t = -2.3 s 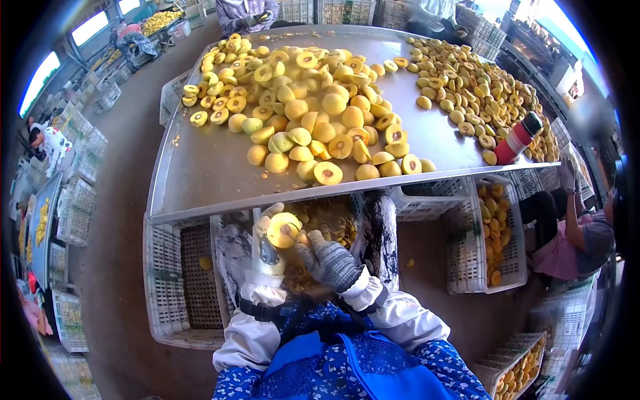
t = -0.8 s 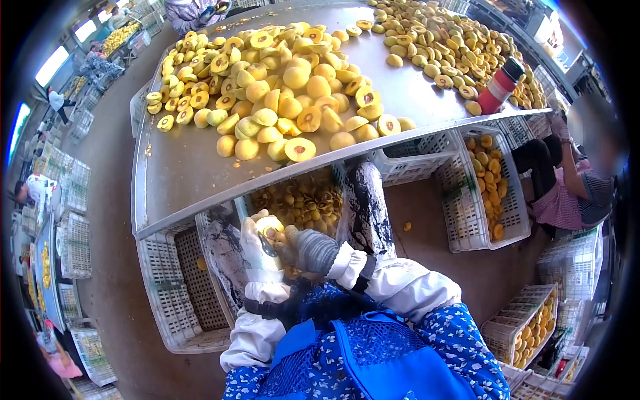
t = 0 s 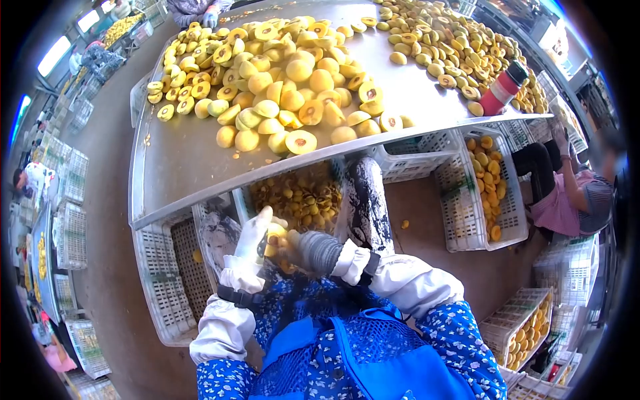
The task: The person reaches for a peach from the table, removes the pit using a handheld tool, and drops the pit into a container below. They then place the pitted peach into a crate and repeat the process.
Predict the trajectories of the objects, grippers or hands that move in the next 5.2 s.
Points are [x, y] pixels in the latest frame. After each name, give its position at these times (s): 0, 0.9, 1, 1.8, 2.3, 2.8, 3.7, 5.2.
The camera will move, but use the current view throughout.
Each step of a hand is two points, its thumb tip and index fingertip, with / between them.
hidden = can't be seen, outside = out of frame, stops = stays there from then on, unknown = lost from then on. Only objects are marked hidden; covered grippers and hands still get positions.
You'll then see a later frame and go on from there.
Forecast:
metal pitting tool: hidden [269, 242] [292, 236] [302, 233] [269, 184] [252, 213] [284, 234] [291, 212]
yellow peach half: [275, 236] [247, 233] [215, 240] [192, 263] [180, 276] stops
yellow peach half: [227, 137] [227, 137] [227, 137] [225, 135] [234, 173] [241, 213] [278, 238] hidden
yellow peach half: [247, 141] [247, 141] [247, 141] [247, 141] [247, 141] [247, 141] [247, 141] [225, 146]
left hand: [267, 211]/[282, 226] [214, 226]/[236, 218] [181, 241]/[198, 231] [232, 146]/[226, 125] [202, 158]/[235, 150] [211, 210]/[236, 194] [269, 207]/[289, 222] [217, 138]/[224, 127]
right hand: [285, 256]/[283, 249] [285, 247]/[284, 272] [294, 257]/[289, 248] [299, 235]/[297, 240] [279, 202]/[288, 193] [266, 236]/[256, 216] [287, 245]/[282, 251] [296, 221]/[295, 232]

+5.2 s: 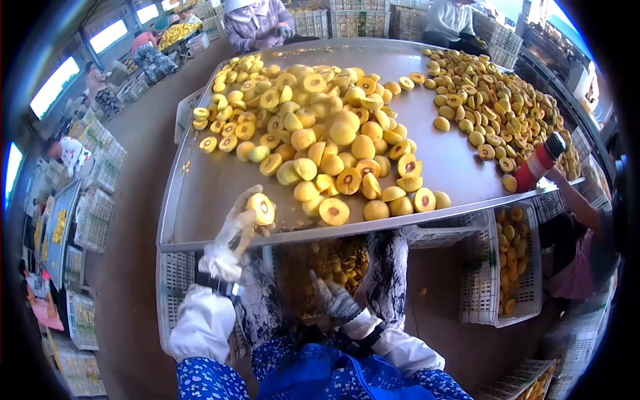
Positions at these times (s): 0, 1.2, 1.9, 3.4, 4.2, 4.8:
metal pitting tool: [313, 276] [290, 302] [284, 294] [277, 270] [289, 290] [306, 279]
yellow peach half: [260, 209] [290, 295] [255, 292] hidden hidden hidden
yellow peach half: [306, 191] [306, 191] [306, 191] [271, 268] [291, 281] [279, 274]
left hand: [253, 206]/[261, 191] [284, 278]/[295, 281] [234, 274]/[243, 274] [248, 257]/[269, 250] [279, 267]/[295, 267] [258, 260]/[278, 257]
right hand: [316, 286]/[313, 294] [288, 302]/[286, 315] [297, 298]/[293, 318] [281, 285]/[290, 278] [293, 297]/[286, 301] [314, 291]/[306, 291]

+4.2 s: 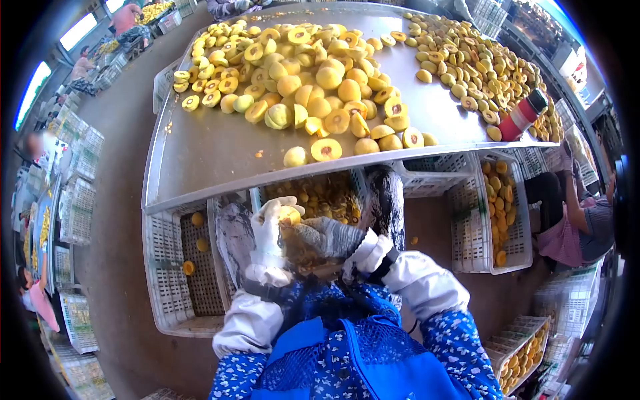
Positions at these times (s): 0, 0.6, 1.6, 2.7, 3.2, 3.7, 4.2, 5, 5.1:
metal pitting tool: [287, 224] [303, 215] [295, 235] [268, 214] [272, 229] [283, 220] [314, 227] [275, 203] [271, 207]
yellow peach half: [288, 216] [274, 211] hidden [189, 256] stops
yellow peach half: [295, 157] [295, 157] [295, 157] [261, 209] [269, 220] [226, 229] [208, 226] [183, 221] [183, 221]
yellow peach half: [326, 150] [326, 150] [326, 150] [326, 150] [326, 150] [326, 150] [334, 149] [261, 200] [263, 204]
left hand: [275, 201]/[291, 201] [252, 196]/[272, 193] [278, 160]/[263, 136] [238, 198]/[260, 192] [241, 204]/[266, 203] [206, 212]/[222, 209] [336, 156]/[338, 132] [228, 185]/[265, 178] [228, 189]/[266, 181]
right hand: [293, 230]/[285, 238] [312, 227]/[304, 228] [298, 254]/[305, 246] [275, 233]/[276, 221] [278, 239]/[278, 241] [301, 224]/[283, 231] [318, 224]/[315, 245] [289, 217]/[295, 213] [281, 218]/[291, 213]

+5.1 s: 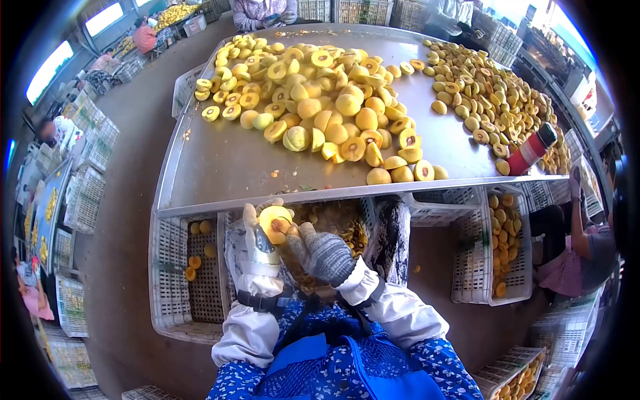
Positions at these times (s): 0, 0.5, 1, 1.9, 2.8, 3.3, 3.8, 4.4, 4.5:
metal pitting tool: [283, 228] [277, 242] [276, 257] [318, 234] [301, 217] [289, 235] [290, 245] [305, 240] [320, 245]
yellow peach half: [276, 224] [273, 236] [282, 245] hidden hidden hidden hidden hidden hidden
greenish-yellow peach half: [296, 138] [296, 138] [296, 138] [296, 138] [269, 205] [283, 230] [289, 234] [245, 245] [206, 239]
left hand: [244, 207]/[281, 203] [239, 225]/[272, 222] [270, 229]/[280, 229] [296, 153]/[291, 120] [240, 190]/[273, 183] [257, 218]/[277, 211] [267, 218]/[285, 218] [225, 225]/[239, 225] [213, 226]/[201, 216]
right hand: [292, 240]/[302, 235] [284, 255]/[297, 249] [294, 259]/[282, 272] [323, 239]/[319, 258] [310, 239]/[309, 232] [295, 254]/[299, 245] [295, 254]/[290, 258] [320, 242]/[305, 259] [330, 245]/[317, 261]

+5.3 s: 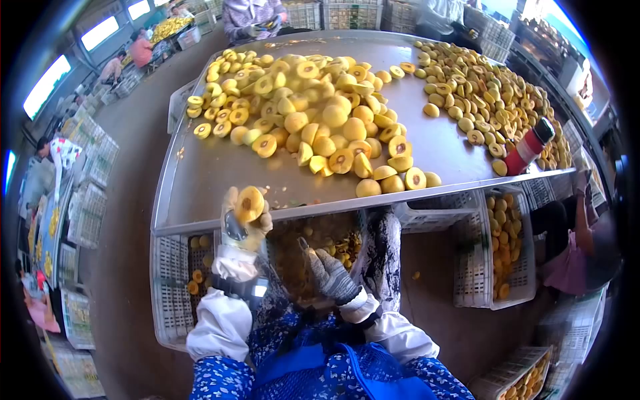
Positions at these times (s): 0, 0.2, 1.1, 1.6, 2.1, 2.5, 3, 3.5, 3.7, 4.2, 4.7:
metal pitting tool: [303, 245] [281, 251] [275, 263] [271, 276] [306, 253] [303, 258] [302, 250] [273, 233] [275, 240] [280, 252] [292, 268]
yellow peach half: [249, 204] [252, 225] [273, 255] [280, 258] [213, 258] [207, 256] [200, 254] [194, 252] stops
yellow peach half: [264, 145] [264, 145] [264, 145] [264, 145] [264, 145] [272, 140] [260, 164] [265, 231] [268, 237] [273, 249] [293, 256]
left hand: [235, 190]/[261, 190] [222, 215]/[258, 213] [234, 240]/[270, 246] [265, 248]/[277, 250] [217, 250]/[211, 247] [272, 144]/[262, 126] [256, 157]/[264, 158] [247, 220]/[265, 214] [249, 226]/[263, 219] [247, 242]/[266, 233] [277, 240]/[294, 242]
right hand: [308, 260]/[307, 259] [291, 269]/[298, 262] [279, 276]/[297, 268] [284, 282]/[286, 296] [318, 252]/[308, 272] [310, 263]/[302, 276] [308, 261]/[302, 264] [287, 254]/[284, 241] [285, 261]/[282, 248] [288, 273]/[288, 256] [301, 285]/[291, 273]

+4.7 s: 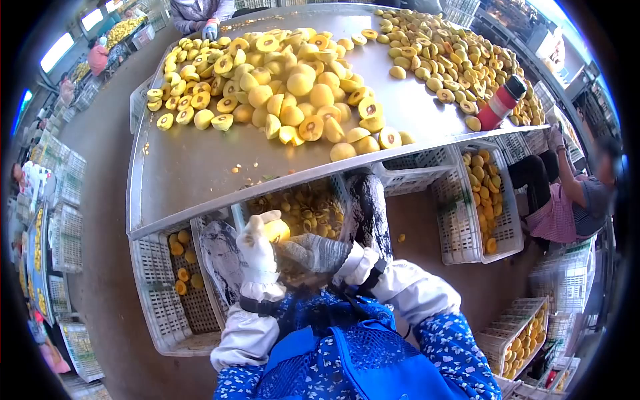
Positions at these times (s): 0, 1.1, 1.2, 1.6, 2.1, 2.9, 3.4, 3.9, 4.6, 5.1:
metal pitting tool: [277, 245] [277, 246] [279, 245] [285, 226] [252, 209] [246, 239] [251, 245] [259, 245] [292, 244] [295, 224]
yellow peach half: [276, 231] [186, 284] hidden hidden hidden hidden hidden hidden hidden hidden
yellow peach half: [204, 119] [204, 119] [204, 119] [205, 117] [194, 187] [240, 234] [250, 236] [258, 230] hidden hidden
greenish-yellow peach half: [222, 122] [222, 122] [222, 122] [222, 122] [222, 122] [222, 122] [222, 122] [222, 122] [222, 122] [261, 136]
left hand: [256, 216]/[274, 216] [170, 264]/[155, 259] [162, 196]/[146, 185] [208, 129]/[203, 109] [167, 181]/[196, 170] [220, 227]/[236, 220] [229, 225]/[248, 217] [240, 221]/[246, 214] [170, 236]/[153, 231] [272, 127]/[265, 121]
right hand: [289, 261]/[276, 251] [286, 265]/[278, 257] [285, 250]/[283, 256] [295, 237]/[281, 224] [263, 221]/[265, 223] [253, 255]/[257, 246] [255, 248]/[257, 264] [254, 251]/[257, 266] [298, 238]/[294, 259] [300, 227]/[295, 244]

